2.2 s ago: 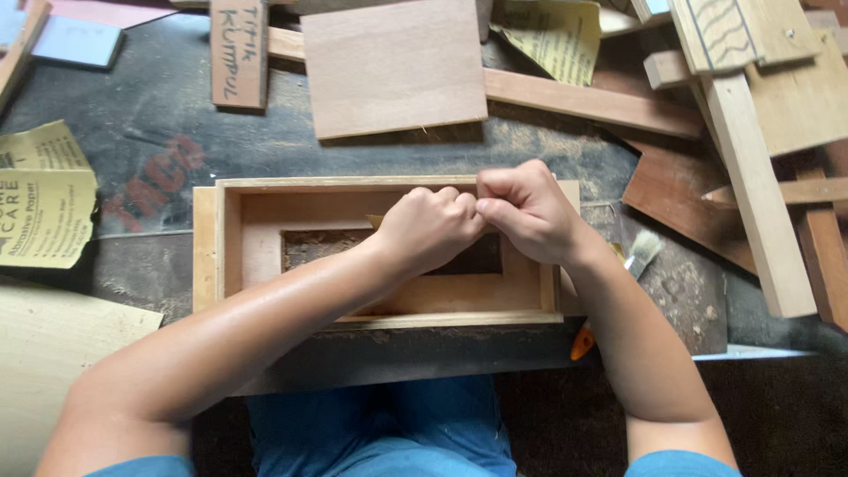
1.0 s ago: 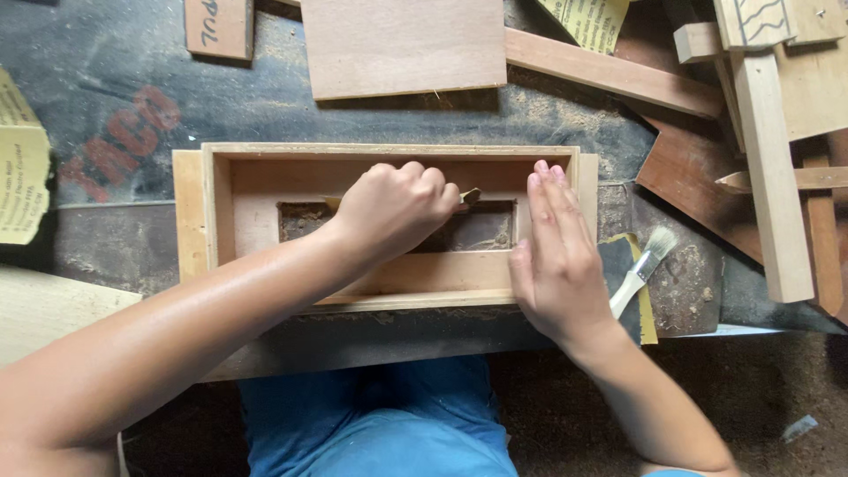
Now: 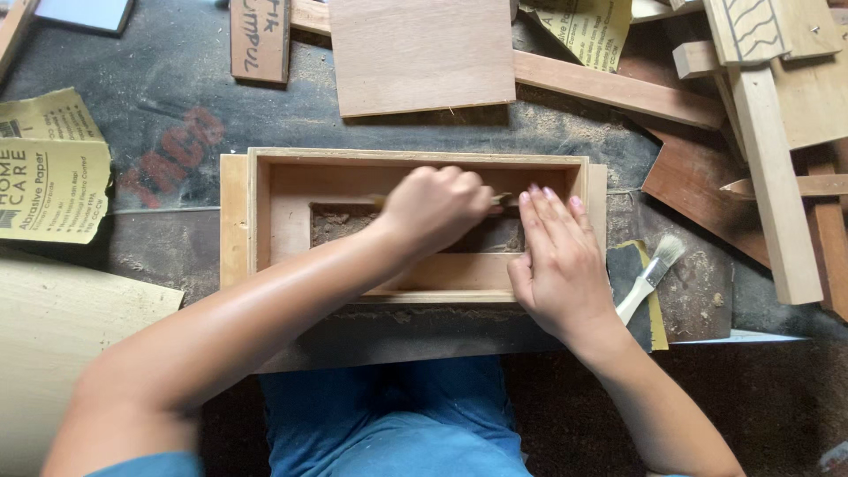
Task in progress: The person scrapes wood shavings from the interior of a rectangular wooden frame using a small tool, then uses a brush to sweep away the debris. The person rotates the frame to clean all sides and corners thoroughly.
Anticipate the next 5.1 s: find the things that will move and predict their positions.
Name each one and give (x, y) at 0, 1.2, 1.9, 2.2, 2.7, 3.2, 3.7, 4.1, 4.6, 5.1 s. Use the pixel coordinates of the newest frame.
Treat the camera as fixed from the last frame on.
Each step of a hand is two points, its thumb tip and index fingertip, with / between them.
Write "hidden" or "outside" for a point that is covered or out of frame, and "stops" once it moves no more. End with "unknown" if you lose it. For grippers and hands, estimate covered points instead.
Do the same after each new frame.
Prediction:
rectangular wooden box frame: (417, 228) (428, 233) (418, 232) (422, 236) (415, 224) (415, 215) (419, 209) (419, 210) (391, 208) (429, 218)
small gray sandpaper strip: (470, 203) (464, 206) (457, 201) (483, 209) (432, 199) (447, 195) (452, 195) (505, 206) (484, 168) (421, 202)
left hand: (481, 194)/(462, 199) (464, 197)/(450, 202) (476, 209)/(447, 203) (484, 208)/(467, 213) (444, 198)/(419, 194) (449, 194)/(428, 194) (447, 188)/(427, 191) (507, 195)/(484, 184) (400, 205)/(383, 185) (307, 202)/(282, 182)
right hand: (522, 250)/(526, 193) (522, 257)/(542, 182) (521, 259)/(536, 187) (517, 260)/(538, 183) (519, 253)/(537, 177) (513, 248)/(523, 173) (516, 246)/(518, 173) (509, 242)/(541, 163) (479, 187)/(485, 166) (424, 209)/(441, 200)

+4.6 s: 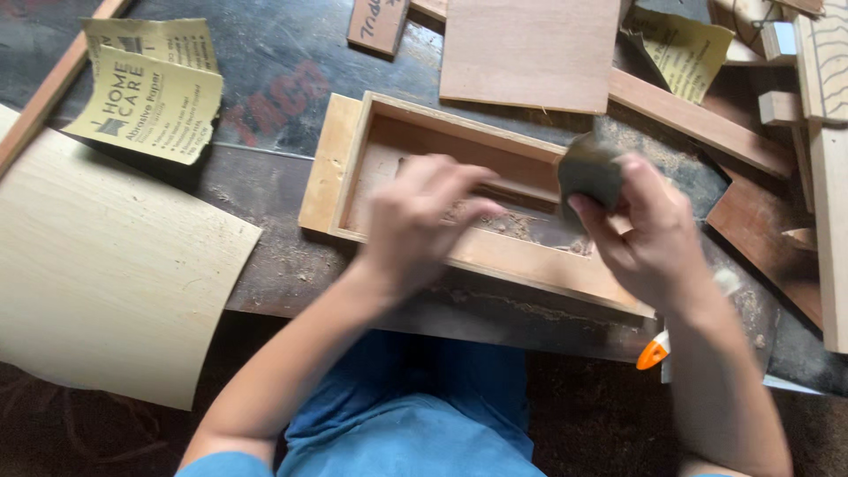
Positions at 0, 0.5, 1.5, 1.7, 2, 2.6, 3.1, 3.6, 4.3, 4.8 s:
rectangular wooden box frame: (490, 205) (513, 218) (510, 215) (505, 209) (512, 213) (524, 216) stops
small gray sandpaper strip: (590, 176) (509, 203) (547, 213) (531, 204) (527, 200) (538, 203) (539, 201) (527, 201) (621, 229) (602, 205)
left hand: (505, 204)/(484, 179) (385, 182)/(362, 156) (379, 191)/(368, 159) (374, 190)/(364, 159) (380, 188)/(370, 159) (386, 186)/(378, 159) (381, 188)/(368, 153) (383, 188)/(372, 158) (373, 187)/(365, 159) (367, 188)/(358, 157)
right hand: (580, 196)/(590, 174) (502, 206)/(520, 200) (451, 193)/(465, 191) (442, 191)/(452, 189) (444, 188)/(451, 187) (451, 193)/(452, 186) (429, 186)/(453, 190) (427, 188)/(448, 190) (541, 211)/(562, 213) (528, 197)/(541, 200)

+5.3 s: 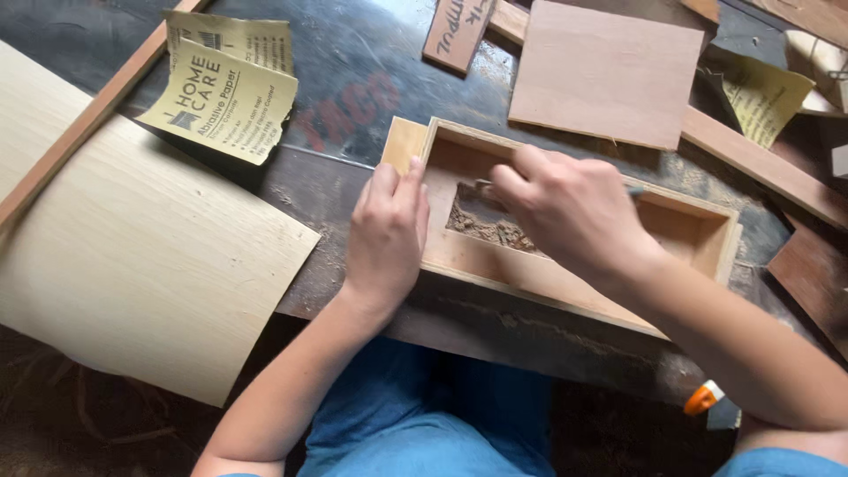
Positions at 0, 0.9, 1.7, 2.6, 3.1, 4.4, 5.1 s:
rectangular wooden box frame: (570, 231) (555, 227) (607, 234) stops
small gray sandpaper strip: (583, 195) (539, 218) (803, 254) (786, 276) stops
white and orange paintbrush: (729, 374) (729, 374) (729, 374) (820, 384) (736, 292) (558, 225) (541, 257)
left hand: (426, 187)/(417, 152) (442, 187)/(415, 148) (799, 335)/(817, 308) (710, 328)/(734, 307) (532, 223)/(538, 202) (461, 216)/(475, 160) (463, 215)/(474, 157)
right hand: (497, 190)/(520, 185) (548, 216)/(543, 211) (838, 312)/outside (831, 380)/outside (762, 297)/(777, 293) (556, 247)/(564, 220) (550, 261)/(552, 248)

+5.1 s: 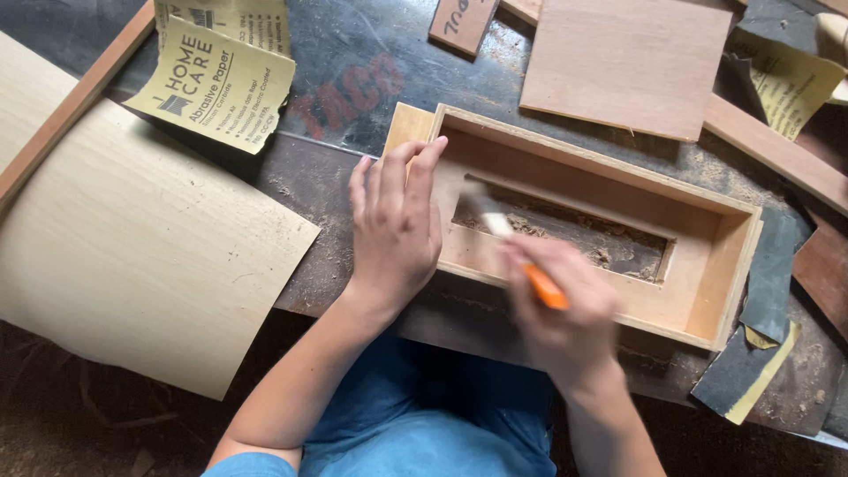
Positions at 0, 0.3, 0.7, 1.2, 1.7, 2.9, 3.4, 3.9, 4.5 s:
white and orange paintbrush: (513, 245) (475, 249) (541, 250) (537, 255) (519, 255) (478, 222) (511, 248) (492, 266) (509, 263)
left hand: (426, 199)/(435, 137) (419, 201)/(431, 136) (413, 200)/(428, 135) (414, 201)/(429, 136) (414, 204)/(431, 141) (409, 204)/(425, 135) stops
right hand: (512, 253)/(515, 239) (495, 252)/(498, 234) (533, 265)/(535, 250) (537, 270)/(540, 257) (525, 260)/(526, 255) (484, 232)/(483, 215) (508, 252)/(505, 242) (503, 259)/(495, 251) (510, 266)/(507, 254)

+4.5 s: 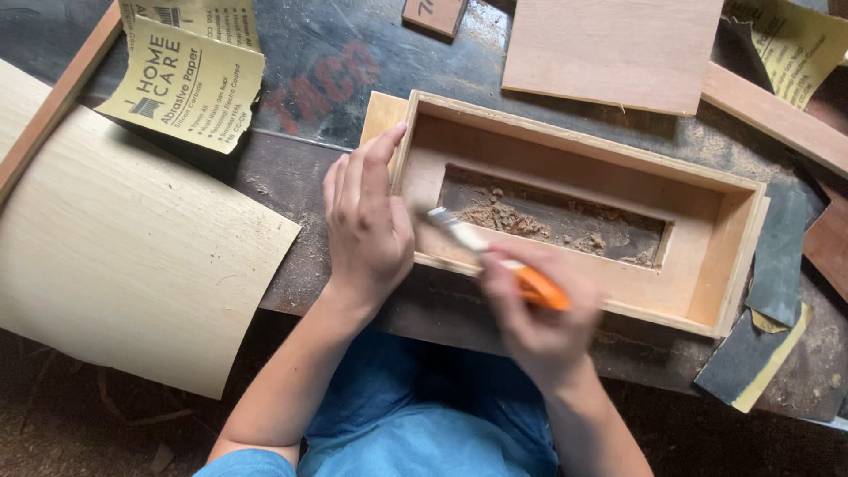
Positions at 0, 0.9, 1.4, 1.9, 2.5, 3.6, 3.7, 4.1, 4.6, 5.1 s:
white and orange paintbrush: (488, 253) (516, 257) (556, 253) (580, 252) (578, 244) (538, 231) (505, 252) (490, 248) (520, 231) (490, 231)
left hand: (381, 193)/(393, 122) (382, 196)/(393, 121) (381, 195)/(395, 122) (379, 196)/(393, 124) (452, 237)/(476, 198) (468, 271)/(440, 190) (469, 269)/(442, 190) (467, 268)/(437, 187) (456, 268)/(426, 188) (451, 260)/(418, 187)
right hand: (489, 256)/(486, 244) (517, 256)/(513, 244) (566, 254)/(560, 249) (601, 267)/(597, 264) (584, 253)/(578, 248) (532, 235)/(535, 235) (508, 251)/(512, 249) (499, 244)/(501, 239) (516, 213)/(516, 213) (497, 228)/(499, 222)

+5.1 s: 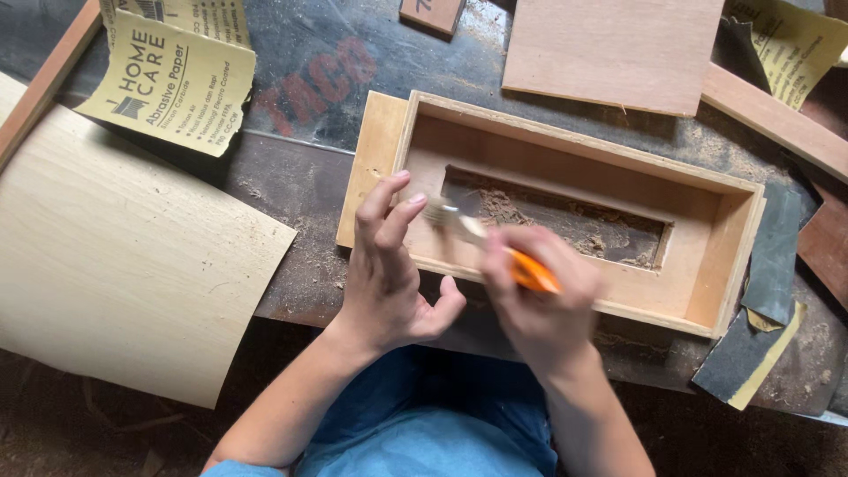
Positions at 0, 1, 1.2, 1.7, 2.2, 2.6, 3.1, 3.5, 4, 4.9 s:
white and orange paintbrush: (490, 244) (572, 202) (638, 245) (745, 248) (675, 273) (586, 216) (601, 212) (504, 203) (518, 286) (822, 332)
left hand: (449, 273)/(416, 200) (488, 252)/(454, 159) (484, 251)/(456, 160) (541, 269)/(500, 170) (556, 275)/(504, 157) (554, 276)/(506, 155) (559, 305)/(485, 146) (553, 298)/(481, 149) (555, 328)/(505, 154) (553, 330)/(523, 178)
right hand: (497, 241)/(500, 235) (561, 202)/(572, 183) (635, 245)/(640, 235) (748, 239)/(755, 232) (672, 274)/(680, 264) (572, 228)/(584, 205) (586, 219)/(596, 198) (495, 220)/(495, 195) (529, 295)/(527, 279) (829, 313)/(824, 308)

